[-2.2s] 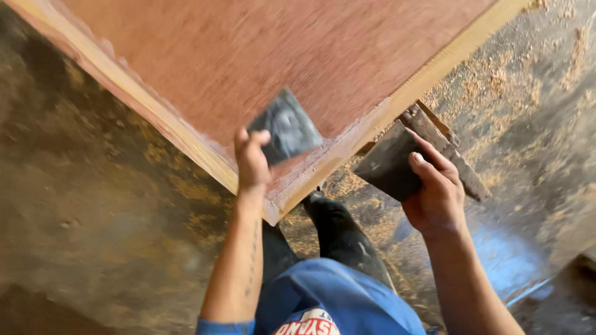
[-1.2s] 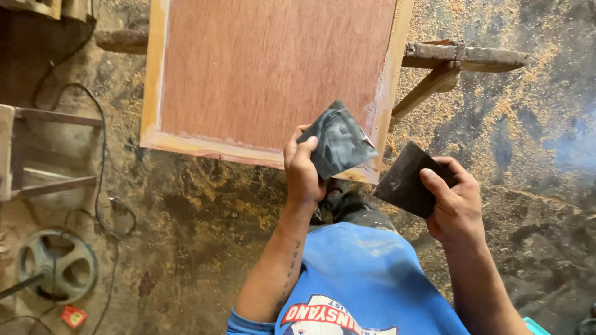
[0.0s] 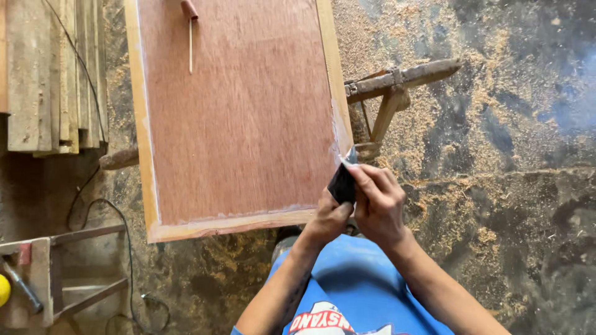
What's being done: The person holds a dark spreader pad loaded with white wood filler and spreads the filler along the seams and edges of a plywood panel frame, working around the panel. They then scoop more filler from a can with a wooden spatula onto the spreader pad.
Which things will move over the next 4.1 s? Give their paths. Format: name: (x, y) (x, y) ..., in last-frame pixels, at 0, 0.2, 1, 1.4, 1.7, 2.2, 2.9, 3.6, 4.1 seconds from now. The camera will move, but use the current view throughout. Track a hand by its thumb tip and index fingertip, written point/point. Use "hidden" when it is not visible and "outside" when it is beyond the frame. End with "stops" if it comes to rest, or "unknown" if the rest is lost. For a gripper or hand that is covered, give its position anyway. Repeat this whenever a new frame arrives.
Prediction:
dark spreader pad: (342, 183) (353, 158) (354, 137) (354, 163) (337, 148) (379, 180) (425, 196) (427, 184) (441, 201)
dark spreader pad: (354, 175) (342, 177) (331, 157) (430, 143) (433, 150) (409, 133) (436, 165) (428, 240) (496, 211)
left hand: (349, 202)/(356, 189) (363, 186)/(368, 170) (358, 168)/(362, 159) (339, 168)/(339, 136) (319, 141)/(358, 139) (380, 189)/(392, 149) (441, 221)/(431, 190) (449, 216)/(431, 184) (425, 235)/(452, 182)
right hand: (361, 180)/(353, 163) (365, 176)/(355, 161) (351, 171)/(340, 156) (431, 146)/(429, 131) (435, 154)/(434, 136) (400, 162)/(394, 142) (450, 158)/(442, 158) (433, 220)/(424, 213) (489, 210)/(498, 178)

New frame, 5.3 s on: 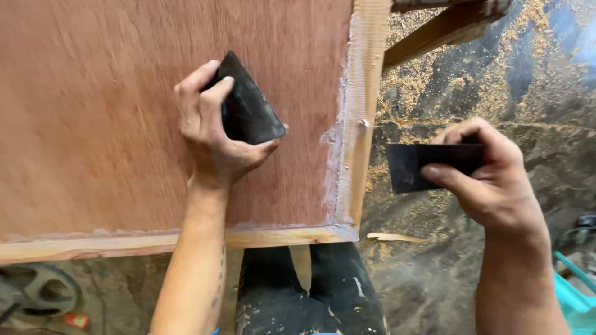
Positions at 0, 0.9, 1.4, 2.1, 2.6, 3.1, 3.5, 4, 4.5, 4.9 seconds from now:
dark spreader pad: (247, 102) (254, 99) (259, 98) (261, 100) (268, 99) (267, 98) (269, 99) (270, 99) (272, 95) (270, 92)
dark spreader pad: (428, 166) (394, 143) (380, 116) (382, 140) (377, 124) (377, 150) (388, 129) (383, 121) (386, 161) (383, 139)
left hand: (292, 129)/(235, 84) (284, 119)/(232, 82) (276, 121)/(234, 83) (281, 119)/(233, 83) (283, 119)/(236, 78) (283, 119)/(236, 78) (287, 119)/(237, 74) (285, 119)/(235, 72) (292, 117)/(235, 65) (289, 113)/(232, 66)
right hand: (429, 173)/(447, 151) (395, 146)/(393, 128) (398, 136)/(364, 121) (370, 161)/(360, 146) (389, 144)/(359, 125) (402, 166)/(365, 145) (392, 155)/(363, 138) (400, 149)/(364, 126) (390, 193)/(360, 165) (403, 158)/(369, 141)

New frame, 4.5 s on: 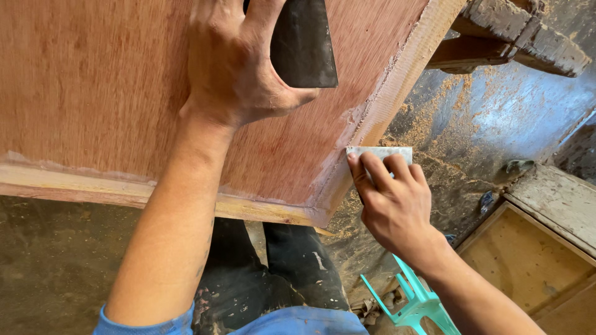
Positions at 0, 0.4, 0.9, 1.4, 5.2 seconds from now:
dark spreader pad: (304, 45) (305, 40) (303, 35) (308, 34) (294, 95)
dark spreader pad: (378, 156) (386, 135) (354, 177) (444, 20) (329, 224)
left hand: (305, 80)/outside (305, 74)/outside (310, 68)/outside (316, 67)/outside (333, 123)/(286, 62)
right hand: (371, 188)/(352, 154) (398, 157)/(374, 132) (379, 201)/(352, 173) (460, 45)/(437, 13) (352, 249)/(326, 224)

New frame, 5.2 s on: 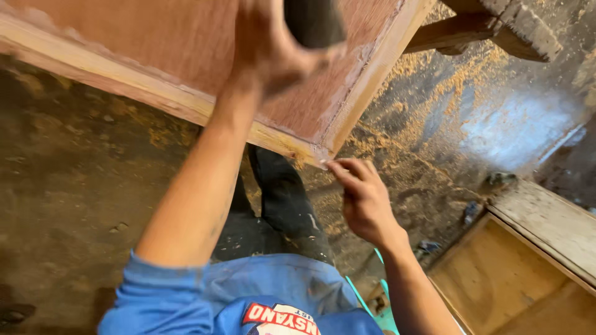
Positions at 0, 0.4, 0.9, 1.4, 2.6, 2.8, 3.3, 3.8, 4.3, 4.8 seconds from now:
dark spreader pad: (315, 21) (313, 209) (160, 233) outside outside hidden hidden hidden hidden hidden
dark spreader pad: (330, 165) (359, 215) (242, 240) outside hidden hidden hidden hidden hidden hidden
left hand: (344, 55)/outside (329, 258)/(298, 181) (197, 284)/(135, 198) outside outside unknown
right hand: (349, 191)/(327, 163) (384, 215)/(370, 177) (225, 215)/(216, 176) outside unknown

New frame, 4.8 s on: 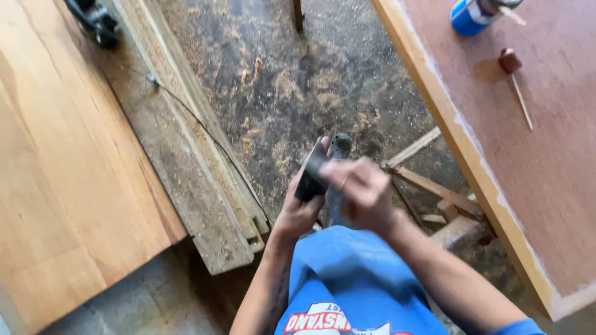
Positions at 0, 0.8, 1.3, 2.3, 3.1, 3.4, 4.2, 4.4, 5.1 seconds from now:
dark spreader pad: (312, 174) outside outside outside outside outside (504, 13) (485, 7) outside
dark spreader pad: (333, 191) outside outside outside (359, 51) outside outside stops
blue can of wood filler: (476, 14) (476, 14) (476, 14) (476, 14) (476, 14) (476, 14) (493, 26) (491, 28) (484, 29)
round metal can lid: outside outside outside outside hidden hidden (522, 7) (518, 12) outside
wooden spatula: (512, 16) (512, 16) (512, 16) (512, 16) hidden hidden (516, 50) (510, 48) (500, 38)
left hand: (328, 197)/(334, 156) outside outside outside outside outside (479, 27)/outside (482, 24)/(535, 4) outside
right hand: (340, 183)/(324, 167) outside outside outside (369, 59)/(374, 58) (403, 7)/(402, 12) (492, 63)/(507, 77) (483, 57)/(486, 69) (482, 70)/(486, 73)

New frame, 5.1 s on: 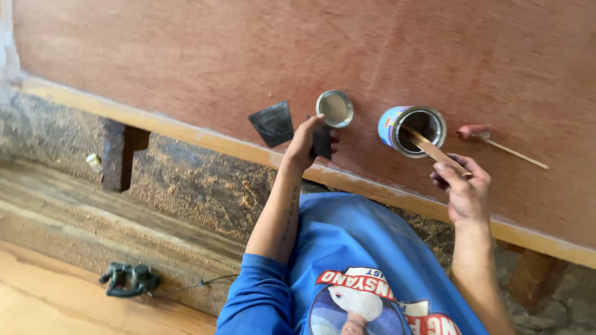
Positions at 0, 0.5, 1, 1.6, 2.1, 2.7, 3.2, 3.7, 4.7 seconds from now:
dark spreader pad: (321, 140) (237, 154) (213, 135) stops
dark spreader pad: (273, 124) (273, 124) (273, 124) (278, 121) (276, 125) (298, 186) (268, 172) (217, 188) hidden
blue can of wood filler: (411, 129) (411, 129) (411, 129) (411, 129) (411, 129) (412, 130) (413, 131) (409, 68) outside
round metal can lid: (334, 109) (334, 113) (334, 113) (334, 113) (334, 113) (334, 113) (334, 113) (334, 113) outside
wooden spatula: (436, 153) (437, 153) (437, 153) (437, 153) (437, 153) (437, 153) (437, 153) (436, 90) hidden
left hand: (324, 111)/(336, 119) (233, 146)/(226, 145) (219, 137)/(192, 129) (288, 143)/(260, 106) (275, 129)/(260, 108) (288, 165)/(288, 158) (254, 153)/(259, 152) (195, 160)/(210, 164) (231, 97)/(231, 109)
right hand: (440, 167)/(446, 157) (435, 180)/(440, 173) (438, 188)/(445, 182) (436, 178)/(442, 171) (427, 167)/(437, 163) (385, 153)/(443, 117) (387, 162)/(454, 128) (381, 81)/(407, 61) outside

